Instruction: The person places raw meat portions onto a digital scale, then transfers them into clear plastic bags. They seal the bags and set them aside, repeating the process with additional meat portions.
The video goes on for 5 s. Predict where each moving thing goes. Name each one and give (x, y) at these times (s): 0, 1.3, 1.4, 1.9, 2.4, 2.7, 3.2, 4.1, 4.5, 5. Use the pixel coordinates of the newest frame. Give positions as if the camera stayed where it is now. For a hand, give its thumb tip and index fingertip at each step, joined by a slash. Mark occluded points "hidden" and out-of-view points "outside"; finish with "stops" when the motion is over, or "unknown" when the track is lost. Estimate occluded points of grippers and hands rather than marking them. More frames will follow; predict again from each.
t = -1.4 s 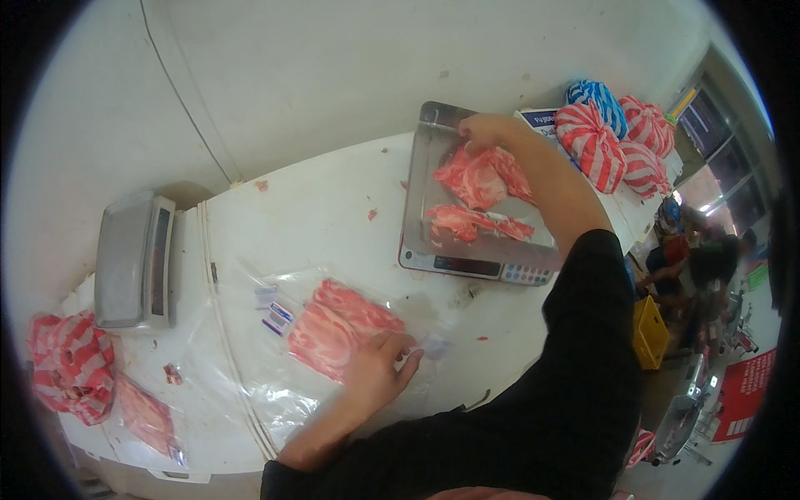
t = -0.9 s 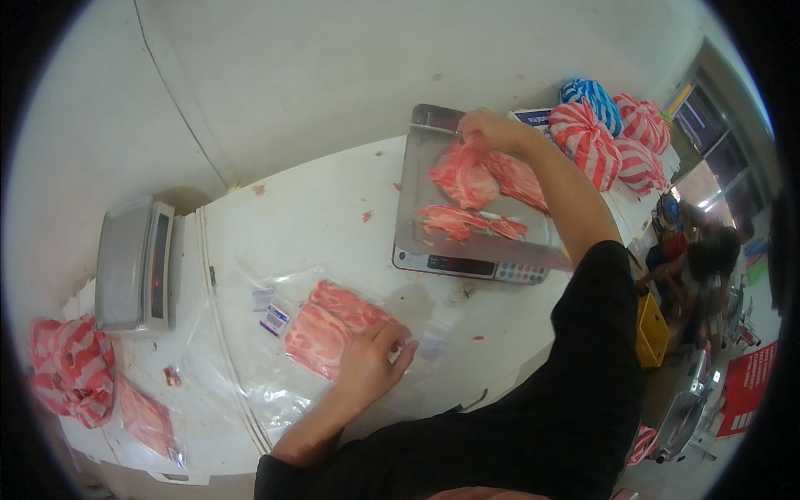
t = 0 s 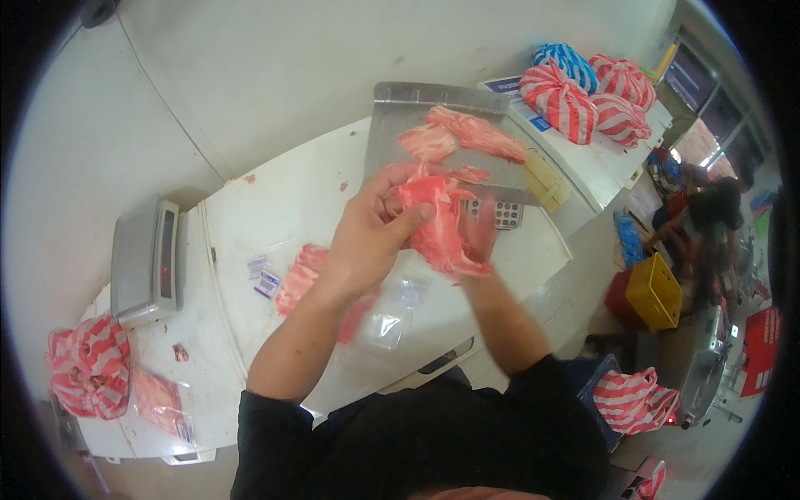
clear plastic bag of meat: (308, 282) (307, 291) (309, 287) (319, 292) (339, 292) (328, 284) (317, 286) (326, 293) stops
wide raw meat slice: (440, 222) (334, 285) (339, 284) hidden hidden hidden hidden hidden hidden hidden
folded raw meat slice: (428, 142) (428, 142) (428, 142) (428, 142) (428, 142) (428, 142) (423, 138) (424, 328) (432, 318) (433, 310)
left hand: (426, 205)/(419, 176) (395, 334)/(395, 322) (395, 330)/(396, 316) (308, 273)/(305, 248) (333, 290)/(320, 253) (364, 311)/(354, 271) (390, 328)/(361, 291) (378, 324)/(360, 310) (371, 334)/(361, 322) (361, 318)/(344, 329)
right hand: (499, 196)/(425, 170) (338, 268)/(323, 267) (344, 269)/(333, 270) (331, 275)/(319, 254) (373, 281)/(362, 270) (456, 281)/(443, 270) (427, 133)/(431, 126) (439, 319)/(413, 304) (443, 306)/(414, 300) (443, 299)/(415, 293)

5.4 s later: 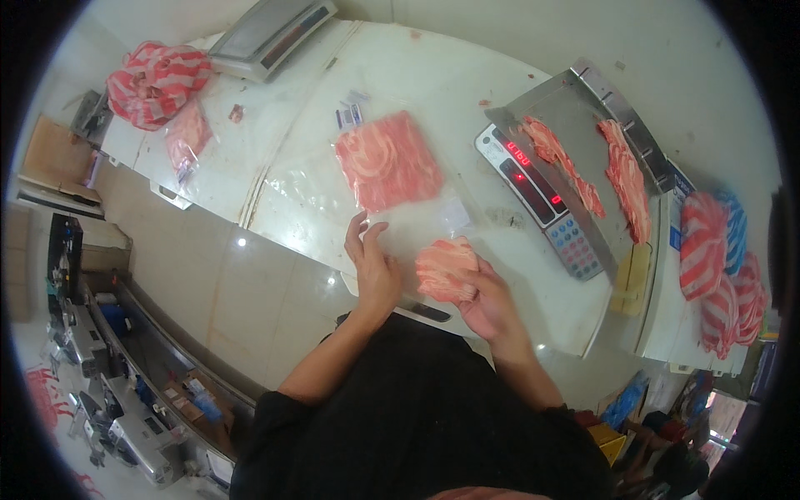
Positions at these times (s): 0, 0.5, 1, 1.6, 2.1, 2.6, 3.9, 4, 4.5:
clear plastic bag of meat: (390, 166) (387, 167) (373, 154) (383, 155) (390, 140) (369, 96) stops
folded raw meat slice: (446, 270) (431, 251) (383, 156) hidden hidden hidden hidden hidden hidden
thin raw meat strip: (560, 162) (560, 162) (560, 162) (560, 162) (560, 162) (553, 148) (565, 140) (563, 141) (523, 169)
left hand: (387, 252)/(388, 230) (403, 249)/(402, 248) (413, 253)/(417, 245) (407, 152)/(417, 126) (431, 174)/(440, 137) (416, 154)/(429, 111) (564, 144)/(587, 123) (560, 143)/(583, 121) (527, 157)/(553, 118)
right hand: (461, 272)/(447, 245) (442, 252)/(435, 226) (375, 182)/(376, 157) (428, 213)/(446, 193) (561, 251)/(563, 240) (564, 157)/(569, 159) (591, 109)/(589, 101) (591, 114)/(591, 105) (537, 191)/(542, 171)

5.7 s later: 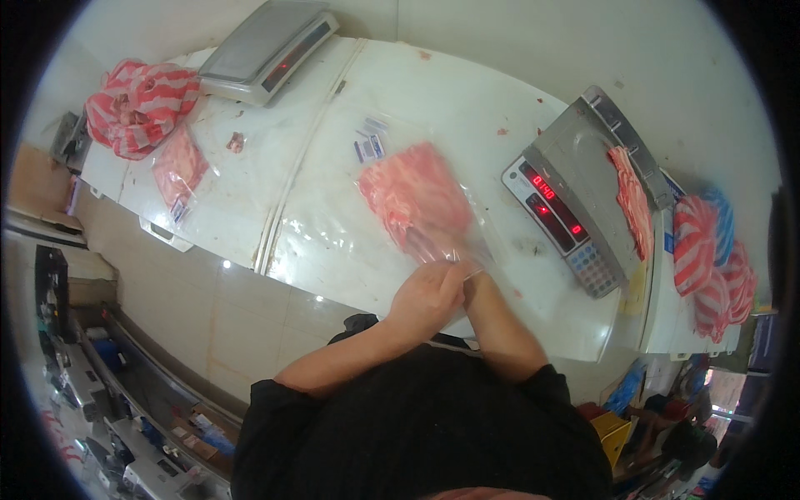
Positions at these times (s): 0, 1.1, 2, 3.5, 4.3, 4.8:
clear plastic bag of meat: (416, 200) (415, 193) (411, 190) (432, 173) stops
long raw meat slice: (632, 200) (632, 200) (632, 200) (625, 198) (621, 190) (576, 157)
long raw meat slice: hidden hidden hidden hidden (667, 231) (625, 205)
left hand: (461, 286)/(467, 272) (386, 180)/(389, 169) (380, 197)/(379, 186) (431, 183)/(429, 137) (639, 216)/(664, 172) (599, 147)/(602, 137)
right hand: (418, 221)/(414, 200) (441, 256)/(437, 234) (408, 251)/(407, 234) (629, 234)/(644, 221) (641, 199)/(632, 165) (629, 241)/(640, 228)

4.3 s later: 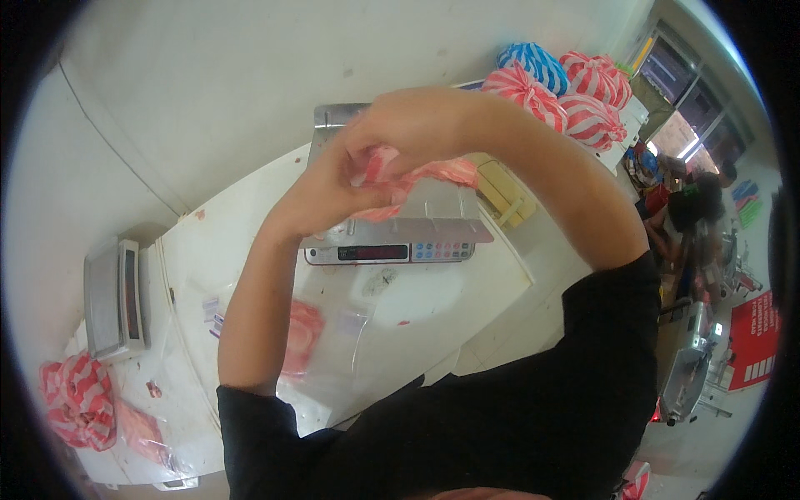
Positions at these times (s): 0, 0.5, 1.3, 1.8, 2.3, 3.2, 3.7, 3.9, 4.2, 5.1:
long raw meat slice: (380, 185) (333, 197) (327, 200) (392, 244) (374, 211) (325, 207) (322, 219) (324, 216) (332, 222) (323, 311)
long raw meat slice: (444, 171) (431, 160) (439, 132) (411, 144) (379, 202) hidden hidden hidden hidden hidden
left hand: (400, 197)/(397, 128) (330, 178)/(337, 158) (323, 177)/(336, 167) (385, 192)/(417, 188) (346, 182)/(372, 177) (299, 197)/(316, 181) (284, 187)/(302, 168) (300, 181)/(314, 163) (315, 186)/(330, 169) (296, 289)/(291, 276)
right hand: (400, 173)/(370, 155) (462, 180)/(463, 159) (456, 119)/(452, 106) (424, 111)/(378, 75) (385, 169)/(359, 136) (340, 248)/(354, 200) (344, 252)/(338, 236) (349, 239)/(339, 232) (349, 239)/(342, 240) (358, 259)/(288, 277)

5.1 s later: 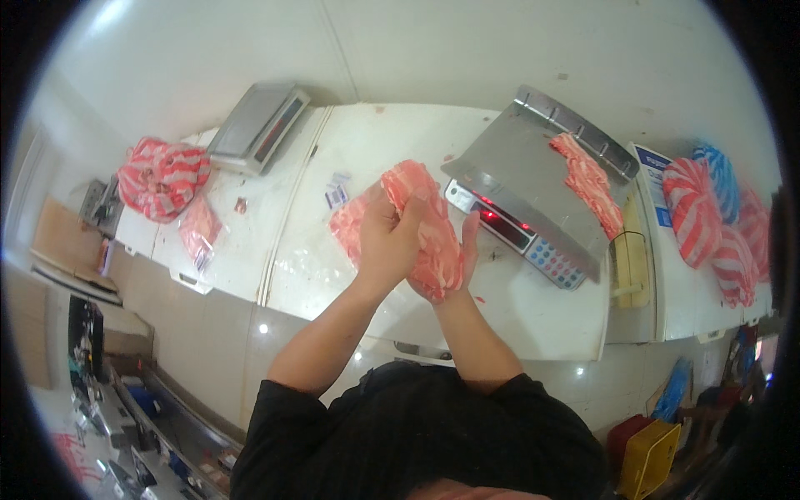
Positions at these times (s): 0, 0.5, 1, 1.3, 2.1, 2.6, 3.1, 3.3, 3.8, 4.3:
clear plastic bag of meat: (350, 225) (350, 225) (350, 225) (350, 225) (376, 231) (362, 225) (351, 217) (346, 216) (370, 226) (368, 227)
long raw meat slice: (428, 230) (424, 288) (445, 290) (441, 295) (447, 333) (372, 242) (361, 235) (357, 234) (374, 239) hidden
left hand: (420, 195)/(423, 186) (387, 249)/(388, 230) (426, 326)/(430, 305) (420, 324)/(437, 311) (397, 298)/(396, 286) (406, 308)/(411, 290) (421, 294)/(425, 276) (423, 290)/(427, 275) (360, 187)/(365, 179) (372, 199)/(374, 187)
right hand: (484, 212)/(420, 185) (460, 262)/(412, 258) (482, 270)/(436, 262) (476, 272)/(430, 267) (469, 315)/(439, 305) (391, 221)/(372, 216) (378, 204)/(362, 203) (364, 193)/(350, 191) (393, 220)/(381, 224) (381, 245)/(378, 239)

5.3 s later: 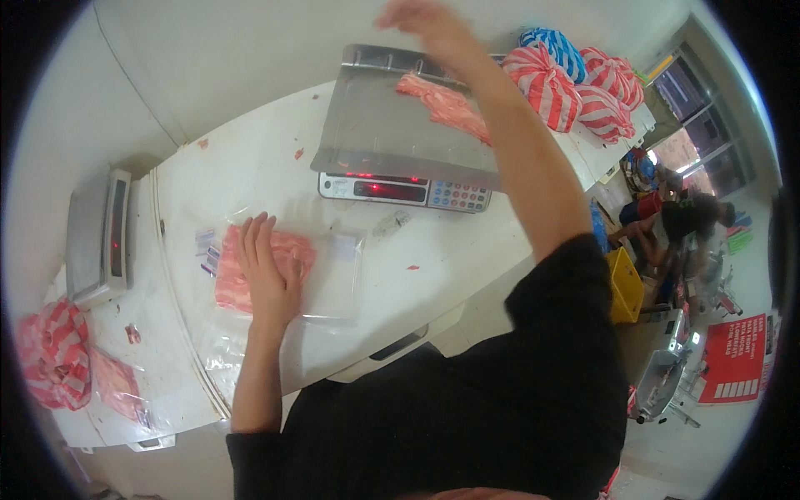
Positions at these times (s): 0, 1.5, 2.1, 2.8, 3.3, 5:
clear plastic bag of meat: (280, 270) (280, 270) (280, 270) (280, 270) (280, 270) (263, 276)
streaky raw meat slice: (445, 106) (342, 112) (321, 114) (308, 93) (262, 130) (398, 298)
streaky raw meat slice: hidden (421, 94) (425, 88) (372, 62) (299, 116) hidden
left hand: (295, 252)/(271, 219) (359, 65)/(363, 60) (335, 62)/(338, 61) (322, 44)/(333, 43) (230, 80)/(254, 77) (335, 307)/(330, 304)
right hand: (403, 25)/(393, 21) (440, 112)/(448, 95) (445, 81)/(442, 65) (393, 46)/(381, 46) (274, 58)/(277, 60) (415, 260)/(370, 273)

